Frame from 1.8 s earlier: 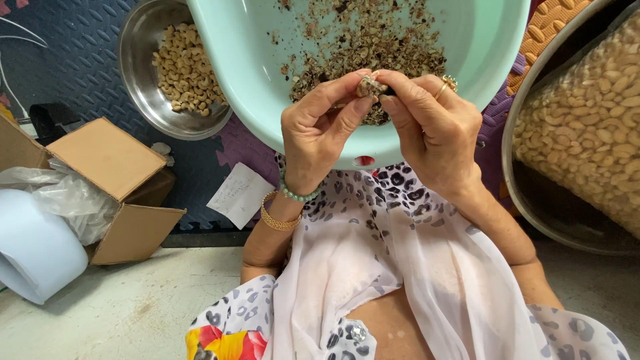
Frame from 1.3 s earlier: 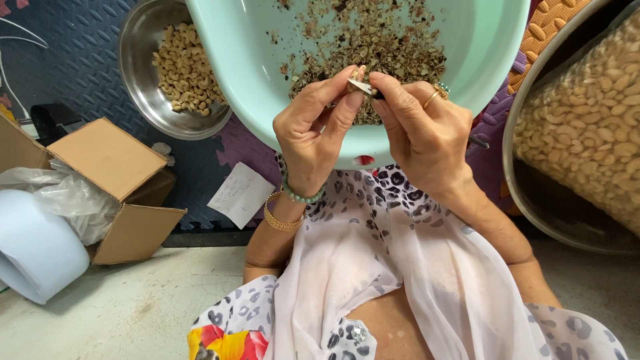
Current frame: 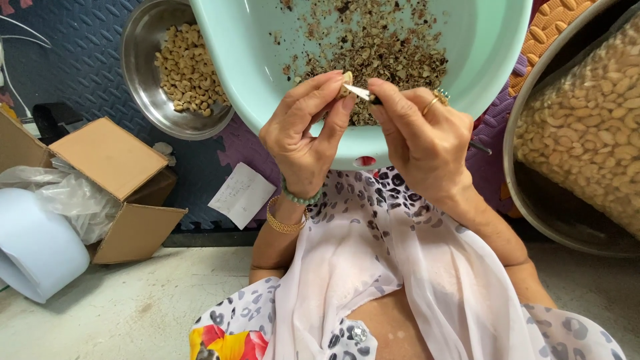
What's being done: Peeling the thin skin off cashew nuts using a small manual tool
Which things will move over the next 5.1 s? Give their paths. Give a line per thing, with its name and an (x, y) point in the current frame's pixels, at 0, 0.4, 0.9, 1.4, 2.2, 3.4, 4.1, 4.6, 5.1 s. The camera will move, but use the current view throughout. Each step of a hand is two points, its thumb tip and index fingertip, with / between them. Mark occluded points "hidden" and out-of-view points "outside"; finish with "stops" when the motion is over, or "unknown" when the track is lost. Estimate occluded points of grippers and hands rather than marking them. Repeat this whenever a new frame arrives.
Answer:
small black-handled peeling knife: (372, 98) (369, 99) (377, 79) (374, 94) (368, 98) (371, 101) (372, 97) (370, 100) (365, 99)
right hand: (376, 101)/(374, 81) (376, 103)/(372, 83) (377, 87)/(373, 66) (374, 98)/(373, 77) (374, 100)/(372, 81) (375, 105)/(371, 86) (377, 99)/(375, 81) (374, 104)/(371, 84) (372, 101)/(369, 83)

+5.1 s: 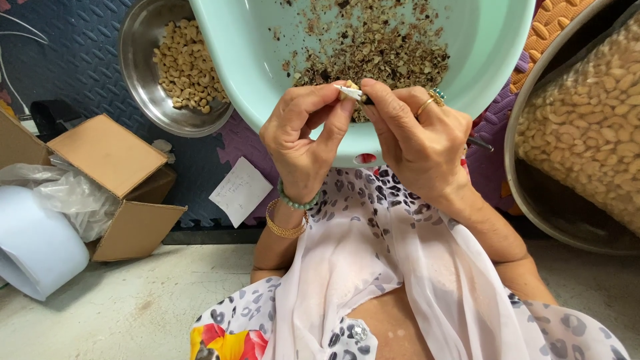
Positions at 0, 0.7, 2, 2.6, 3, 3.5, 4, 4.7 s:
cashew nut: (349, 90) (360, 100) (346, 91) (345, 96) (352, 103) (345, 95) (345, 97) (355, 113)
small black-handled peeling knife: (365, 98) (397, 90) (372, 108) (370, 108) (384, 97) (374, 109) (370, 111) (370, 113)
left hand: (352, 105)/(343, 91) (361, 124)/(350, 90) (345, 116)/(332, 89) (343, 120)/(331, 96) (351, 130)/(338, 107) (345, 123)/(331, 105) (345, 124)/(334, 108) (355, 133)/(339, 117)
right hand: (372, 100)/(369, 81) (370, 104)/(373, 90) (375, 109)/(371, 94) (371, 109)/(368, 92) (377, 104)/(374, 87) (377, 111)/(371, 96) (375, 110)/(370, 95) (371, 119)/(365, 98)

